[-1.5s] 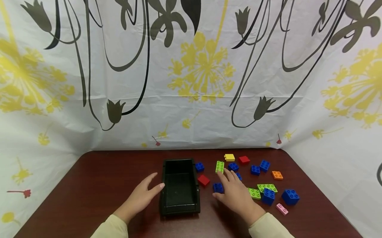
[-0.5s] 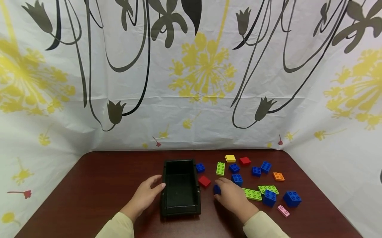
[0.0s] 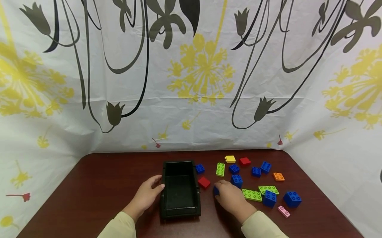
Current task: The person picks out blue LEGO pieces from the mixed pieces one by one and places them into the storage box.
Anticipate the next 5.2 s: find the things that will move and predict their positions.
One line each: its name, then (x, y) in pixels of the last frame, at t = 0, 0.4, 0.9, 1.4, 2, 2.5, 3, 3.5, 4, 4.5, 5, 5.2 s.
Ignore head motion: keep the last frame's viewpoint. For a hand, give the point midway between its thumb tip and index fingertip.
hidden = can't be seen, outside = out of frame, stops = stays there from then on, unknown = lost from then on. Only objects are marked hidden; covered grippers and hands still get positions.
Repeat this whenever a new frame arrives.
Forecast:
small blue LEGO brick: (217, 190) (216, 190) (216, 190) (215, 186) (208, 179) (195, 182) (180, 193) (176, 196) (172, 199) (170, 200) (169, 203) (168, 204)
right hand: (219, 193) (220, 192) (219, 192) (217, 187) (208, 180) (195, 184) (181, 194) (176, 196) (173, 199) (171, 202) stops

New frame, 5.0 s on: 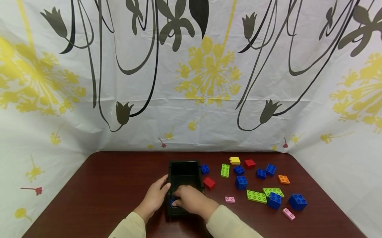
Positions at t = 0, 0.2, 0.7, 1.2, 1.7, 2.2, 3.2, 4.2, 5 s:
right hand: (176, 201) (176, 202) (176, 203) (176, 202) (177, 200) (179, 193) (191, 180) (222, 177) (238, 180)

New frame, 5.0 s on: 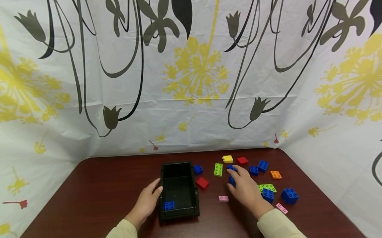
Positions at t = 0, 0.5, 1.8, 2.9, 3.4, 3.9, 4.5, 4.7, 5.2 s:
tall blue LEGO brick: (232, 180) (232, 180) (231, 182) (231, 182) (226, 179) (219, 176) (210, 177) (206, 178) (196, 179)
right hand: (231, 178) (233, 181) (234, 181) (234, 184) (228, 179) (221, 177) (213, 179) (209, 180) (199, 181)

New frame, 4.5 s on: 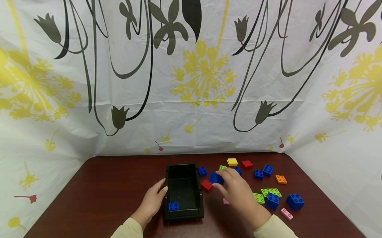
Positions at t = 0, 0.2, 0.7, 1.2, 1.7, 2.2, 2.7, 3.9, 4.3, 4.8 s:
tall blue LEGO brick: (216, 178) (212, 179) (202, 180) (193, 184) (185, 190) (180, 192) (177, 194) (173, 197) stops
right hand: (218, 180) (214, 181) (204, 182) (195, 186) (187, 190) (182, 193) (178, 195) (174, 196) stops

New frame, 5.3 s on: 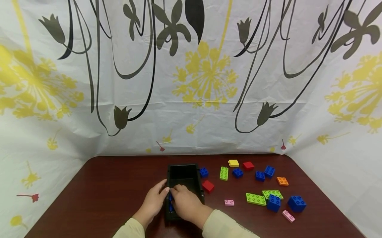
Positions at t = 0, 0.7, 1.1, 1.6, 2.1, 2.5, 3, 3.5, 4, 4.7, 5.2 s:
right hand: (174, 197) (177, 192) (183, 181) (194, 172) (204, 166) (207, 167) (208, 169) (207, 170) stops

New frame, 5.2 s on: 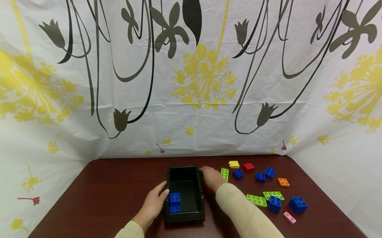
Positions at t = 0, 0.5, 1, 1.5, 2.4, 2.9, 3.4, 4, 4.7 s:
small blue LEGO brick: (202, 175) (202, 174) (202, 173) (203, 173) (204, 167) (204, 163) (202, 160) (193, 162) (182, 172)
right hand: (206, 174) (204, 174) (205, 175) (206, 174) (207, 168) (206, 164) (204, 160) (195, 163) (184, 172)

